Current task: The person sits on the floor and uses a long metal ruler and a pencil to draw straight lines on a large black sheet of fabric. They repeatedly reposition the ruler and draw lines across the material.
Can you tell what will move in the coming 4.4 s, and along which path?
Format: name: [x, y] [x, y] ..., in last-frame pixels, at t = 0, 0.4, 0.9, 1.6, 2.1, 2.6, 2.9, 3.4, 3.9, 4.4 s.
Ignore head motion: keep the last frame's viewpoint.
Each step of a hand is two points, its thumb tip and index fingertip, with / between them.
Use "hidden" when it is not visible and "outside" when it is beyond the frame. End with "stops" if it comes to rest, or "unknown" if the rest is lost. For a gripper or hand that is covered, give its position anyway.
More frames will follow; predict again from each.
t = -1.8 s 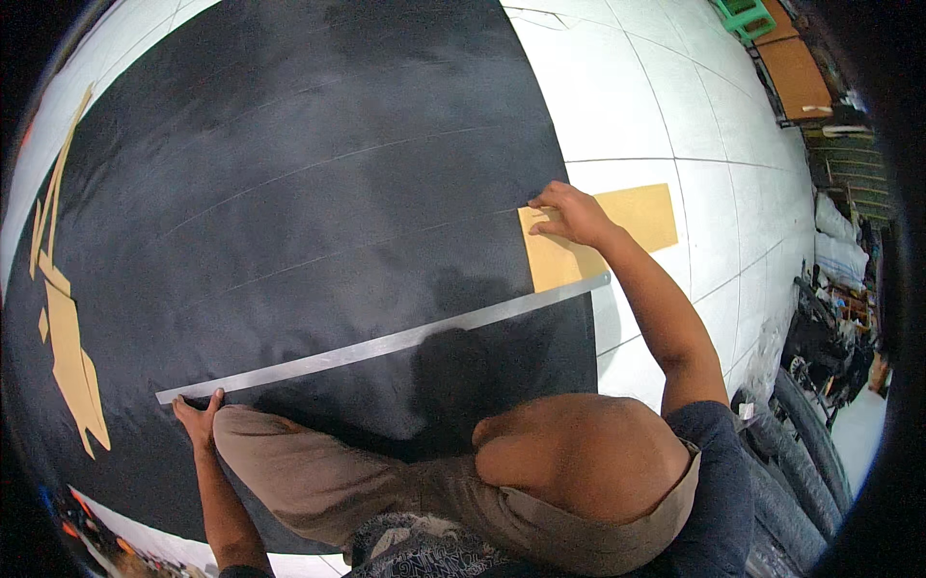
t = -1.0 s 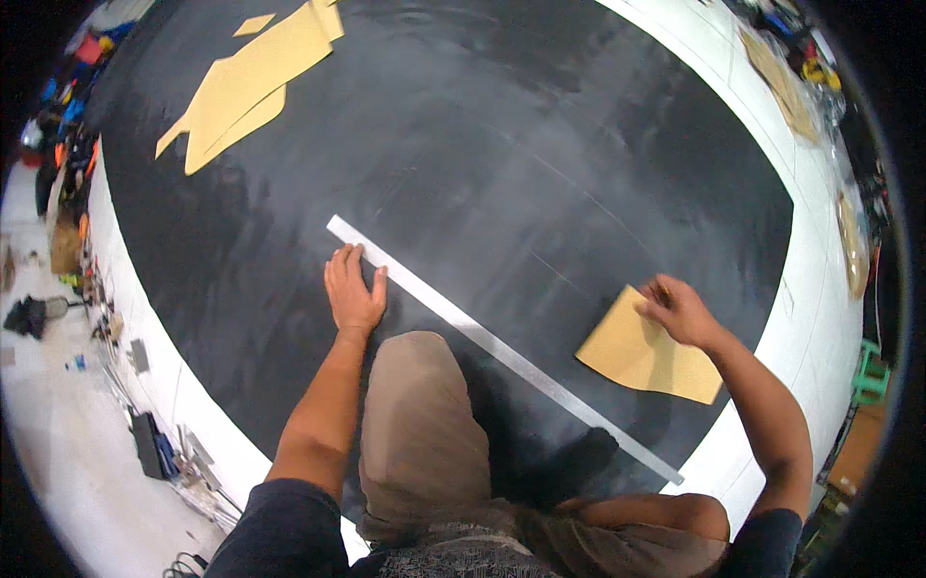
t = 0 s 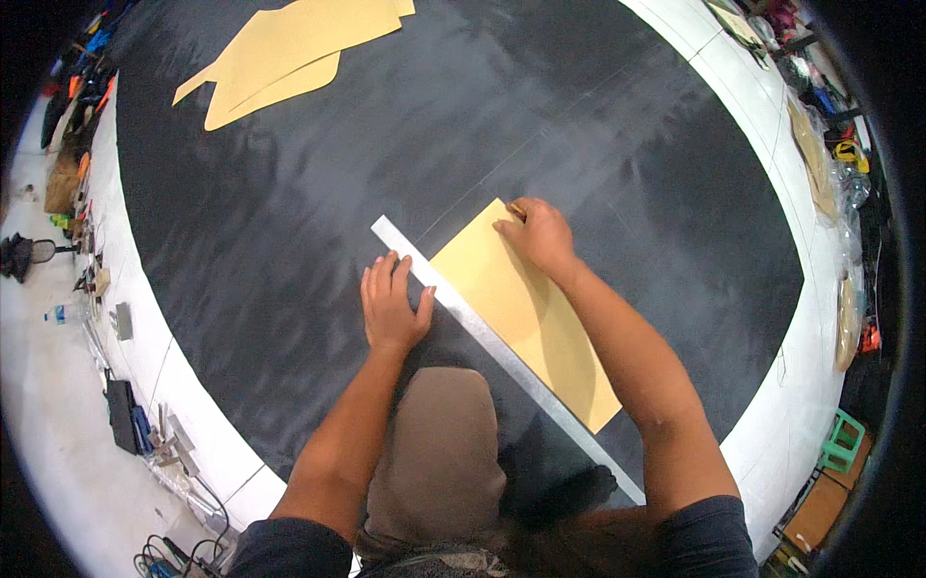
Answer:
long metal ruler: [495, 347] [496, 351] [495, 351] [514, 376] [530, 403] [522, 404] [517, 404] stops
tapered tan cardboard template: [525, 308] [523, 307] [520, 309] [608, 361] [684, 480] [677, 495] [673, 496] [671, 498] [673, 499] [705, 468]
pencil: [517, 211] [513, 214] [510, 216] [605, 279] [698, 440] [685, 453] [686, 454] [684, 455] [687, 456] [658, 504]
left hand: [429, 290]/[406, 258] [427, 292]/[404, 260] [425, 293]/[403, 261] [417, 287]/[394, 256] [423, 306]/[376, 244] [413, 295]/[362, 226] [406, 289]/[357, 222] stops
right hand: [500, 224]/[511, 211] [498, 227]/[510, 214] [496, 229]/[505, 215] [596, 301]/[603, 287] [691, 446]/[697, 441] [675, 456]/[683, 450] [673, 458]/[683, 451] [672, 459]/[682, 452] [678, 456]/[688, 450] [671, 508]/[660, 501]

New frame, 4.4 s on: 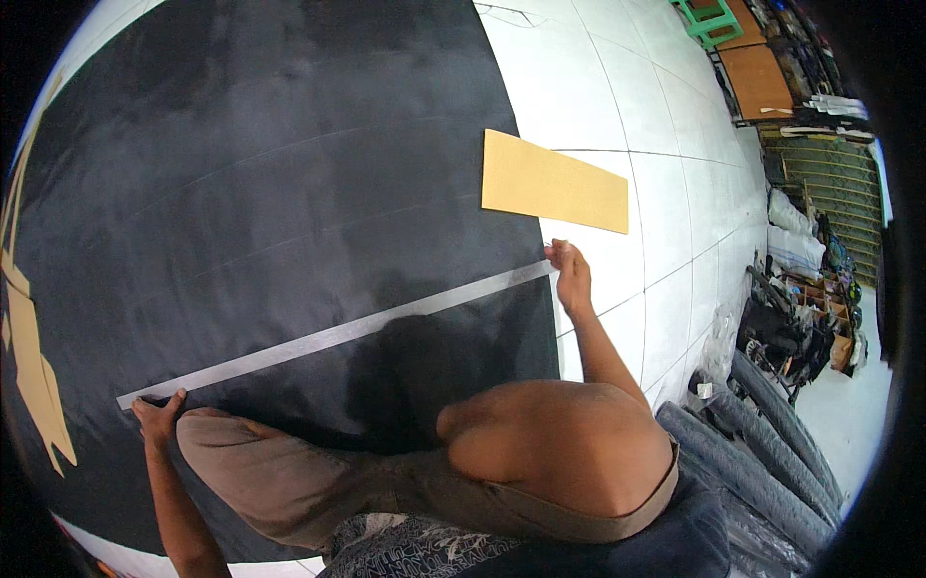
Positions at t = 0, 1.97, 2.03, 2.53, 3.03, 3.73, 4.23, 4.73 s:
long metal ruler: [347, 331] [342, 335] [339, 335] [319, 342] [275, 351] [218, 371] [223, 369] [229, 368]
pencil: [553, 251] [390, 318] [391, 315] [411, 306] [389, 314] [144, 382] [142, 381] [243, 356]
left hand: [182, 392]/[140, 397] [187, 391]/[141, 396] [186, 392]/[141, 396] [193, 390]/[144, 397] [196, 388]/[145, 394] [204, 385]/[150, 394] unknown
right hand: [568, 241]/[554, 245] [401, 321]/[395, 313] [398, 321]/[391, 313] [419, 312]/[408, 306] [391, 312]/[378, 311] [145, 384]/[146, 379] [140, 382]/[141, 380] [251, 353]/[242, 354]

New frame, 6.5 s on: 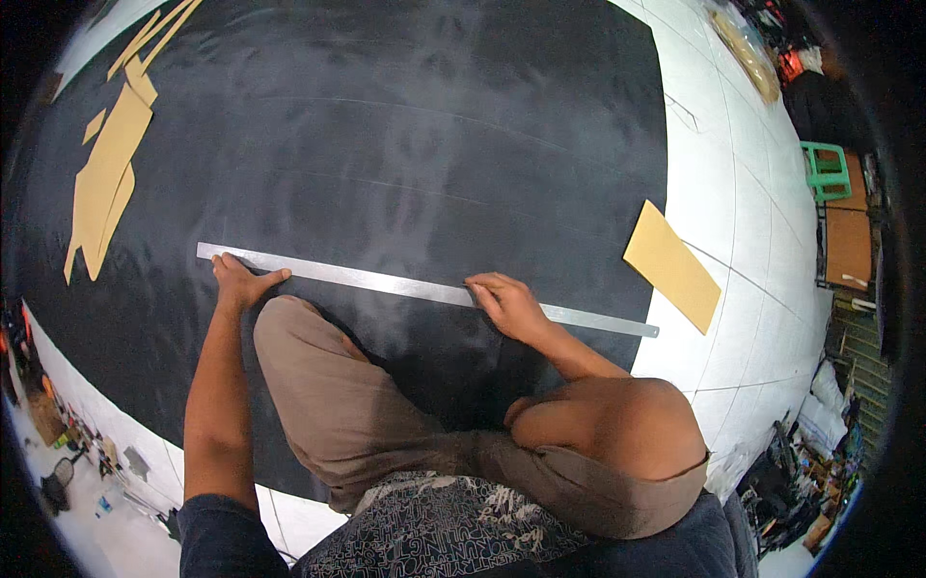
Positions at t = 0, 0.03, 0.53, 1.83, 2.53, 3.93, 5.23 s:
long metal ruler: [420, 289] [420, 288] [437, 296] [446, 297] [381, 301] [275, 331] [275, 331]
tapered tan cardboard template: [671, 266] [671, 266] [671, 266] [671, 266] [671, 266] [671, 266] [639, 269]
pencil: [472, 290] [473, 291] [483, 297] [514, 302] hidden hidden hidden
left hand: [288, 275]/[223, 256] [285, 277]/[221, 257] [279, 277]/[219, 260] [273, 276]/[214, 258] [273, 277]/[224, 268] [277, 420]/[255, 424] [268, 422]/[248, 426]
right hand: [481, 290]/[474, 282] [479, 292]/[473, 285] [489, 304]/[485, 295] [522, 307]/[514, 298] [582, 335]/[583, 323] [605, 136]/[621, 147] [610, 379]/[613, 356]

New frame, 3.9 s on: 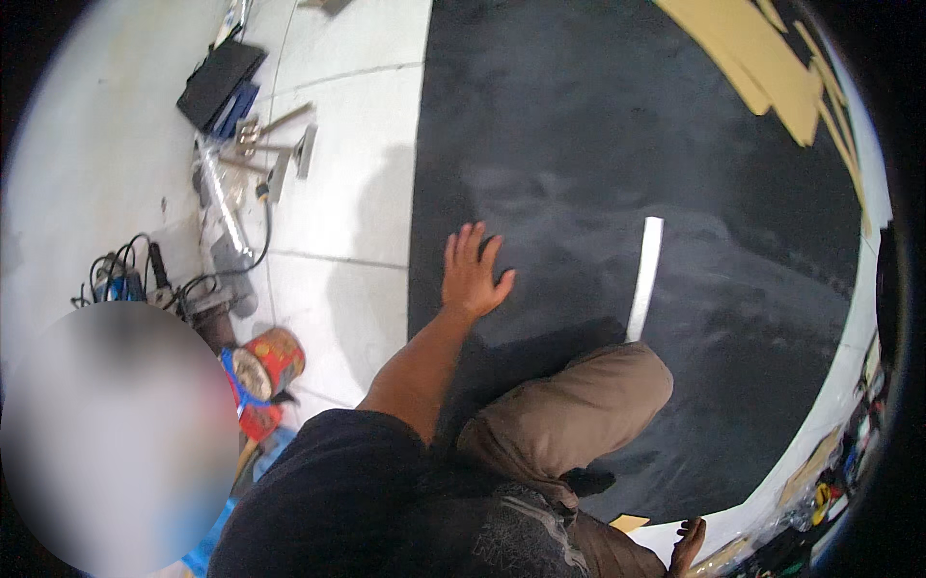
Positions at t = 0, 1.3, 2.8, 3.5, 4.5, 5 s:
long metal ruler: [637, 325] [637, 325] [569, 411] [571, 418] [572, 419] [592, 401]
tapered tan cardboard template: [628, 523] [634, 540] [570, 511] [548, 511] [546, 512] [580, 500]
left hand: [508, 273]/[495, 237] [493, 247]/[480, 214] [615, 311]/[643, 254] [604, 324]/[642, 268] [605, 322]/[644, 268] [620, 286]/[635, 247]
right hand: [698, 518]/[690, 521] [637, 573]/[635, 565] [588, 505]/[609, 508] [579, 504]/[592, 506] [577, 505]/[590, 506] [610, 504]/[620, 499]

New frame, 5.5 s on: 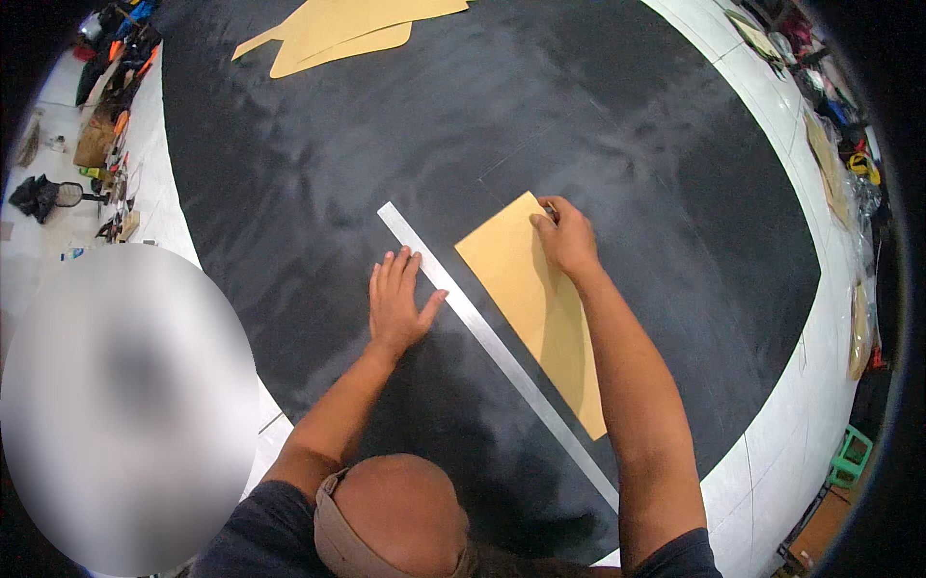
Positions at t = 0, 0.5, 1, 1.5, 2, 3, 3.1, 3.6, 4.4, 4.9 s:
long metal ruler: [495, 348] [493, 343] [491, 343] [487, 341] [487, 340] [509, 366] [524, 386] [519, 409] stops
tapered tan cardboard template: [538, 302] [515, 306] [512, 309] [507, 306] [508, 306] [627, 374] [661, 427] [670, 500] [661, 510] [663, 509]
pencil: [550, 211] [518, 209] [517, 214] [510, 220] [508, 223] [625, 305] [669, 371] [685, 464] [676, 474] [676, 474]
left hand: [443, 294]/[415, 256] [445, 297]/[417, 258] [443, 300]/[417, 259] [441, 302]/[416, 261] [442, 302]/[415, 262] [459, 317]/[407, 247] [459, 320]/[410, 246] [417, 287]/[383, 233] [412, 285]/[376, 224] [410, 285]/[373, 223]
right hand: [536, 218]/[542, 203] [504, 218]/[514, 201] [500, 225]/[512, 205] [498, 228]/[505, 204] [497, 229]/[504, 206] [617, 322]/[621, 297] [661, 383]/[666, 359] [675, 470]/[686, 456] [663, 481]/[678, 468] [664, 480]/[678, 468]

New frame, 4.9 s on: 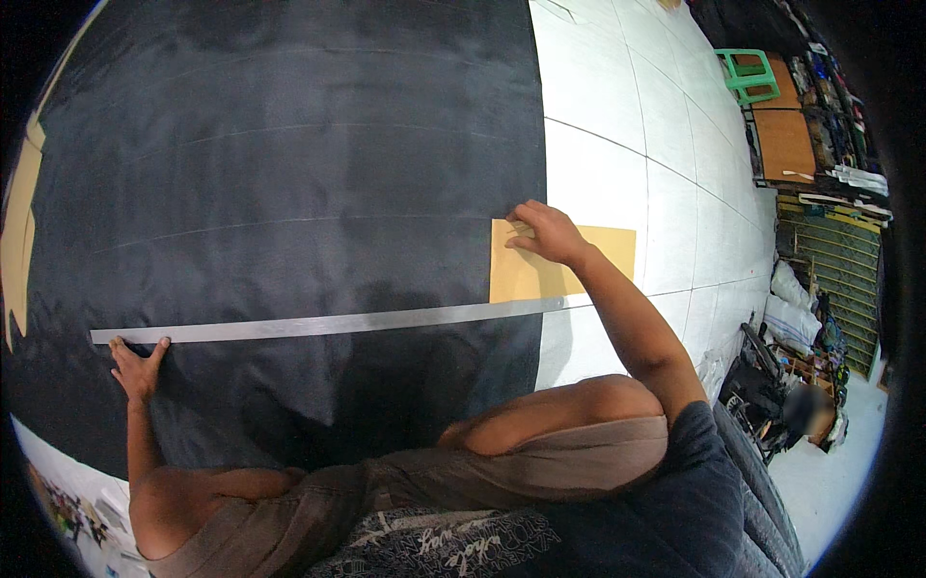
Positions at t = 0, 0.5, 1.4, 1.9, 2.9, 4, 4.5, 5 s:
long metal ruler: [333, 324] [335, 325] [338, 328] [329, 329] [311, 329] [250, 325] [229, 327] [200, 331]
tapered tan cardboard template: [560, 264] [564, 228] [555, 247] stops
pencil: [518, 227] [567, 181] [562, 309] [524, 310] [447, 316] [275, 326] [253, 323] [117, 325]
right hand: [511, 244]/[514, 220] [564, 174]/[565, 175] [552, 303]/[548, 303] [515, 309]/[515, 303] [454, 323]/[439, 313] [292, 321]/[273, 325] [261, 320]/[250, 323] [120, 328]/[123, 322]

